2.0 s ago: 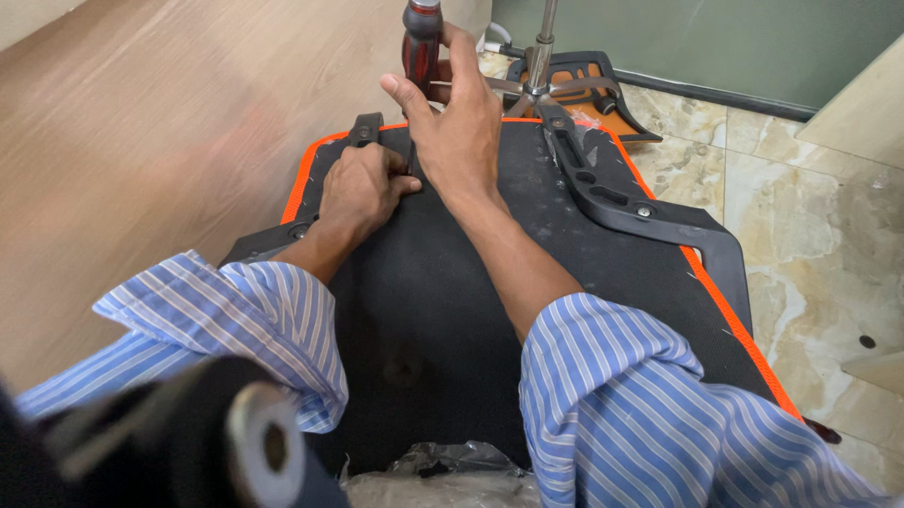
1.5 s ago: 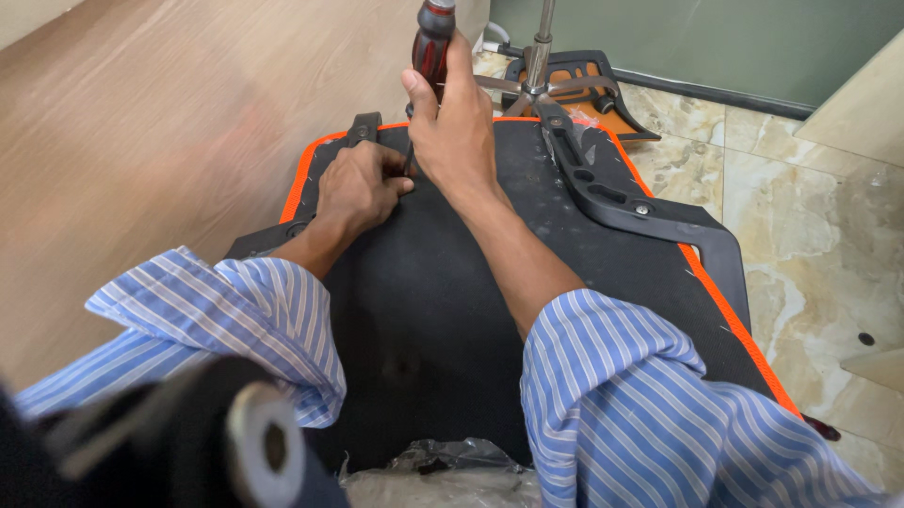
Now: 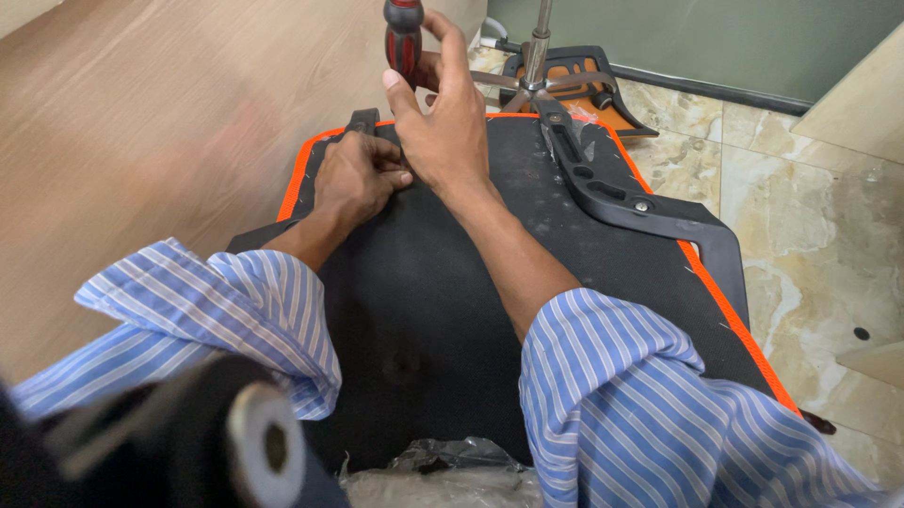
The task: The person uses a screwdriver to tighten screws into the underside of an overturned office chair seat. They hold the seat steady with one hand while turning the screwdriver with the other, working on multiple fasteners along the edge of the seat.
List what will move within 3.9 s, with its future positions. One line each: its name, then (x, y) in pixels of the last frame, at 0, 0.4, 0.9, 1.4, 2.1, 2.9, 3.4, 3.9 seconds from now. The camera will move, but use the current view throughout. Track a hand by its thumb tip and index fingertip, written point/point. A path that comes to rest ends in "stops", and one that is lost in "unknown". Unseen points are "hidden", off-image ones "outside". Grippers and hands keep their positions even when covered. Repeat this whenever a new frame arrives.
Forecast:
red and black screwdriver: (403, 62) (413, 69) (415, 72) (395, 58) (407, 67) (406, 76) (403, 76) (428, 75)
right hand: (385, 74)/(421, 10) (375, 86)/(435, 13) (377, 85)/(432, 19) (386, 80)/(427, 27) (385, 81)/(415, 30) (362, 91)/(401, 44) (379, 92)/(426, 21) (387, 86)/(429, 46)

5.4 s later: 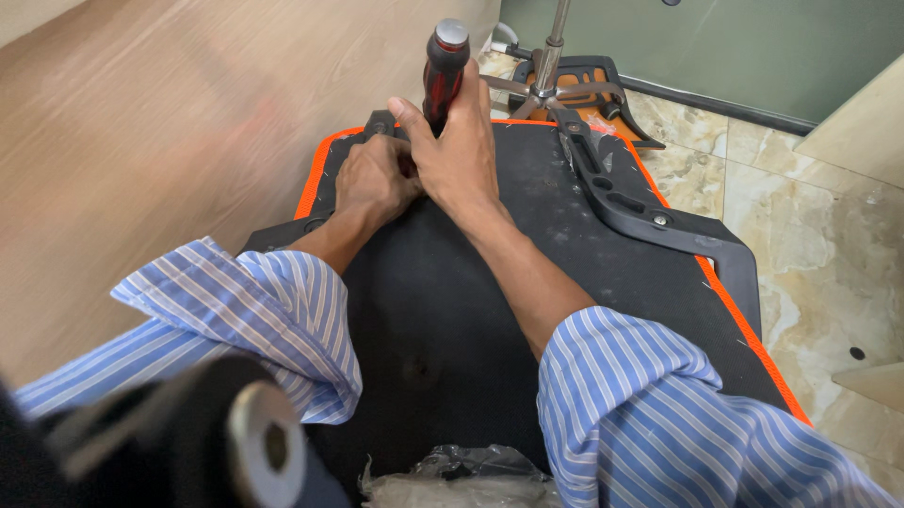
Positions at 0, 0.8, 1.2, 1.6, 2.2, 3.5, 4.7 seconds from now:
red and black screwdriver: (439, 93) (428, 77) (426, 82) (425, 86) (427, 87) (428, 81) (431, 71)
right hand: (395, 104)/(445, 59) (414, 98)/(463, 31) (399, 97)/(442, 34) (398, 99)/(440, 36) (386, 98)/(434, 44) (395, 83)/(443, 28) (418, 79)/(456, 22)

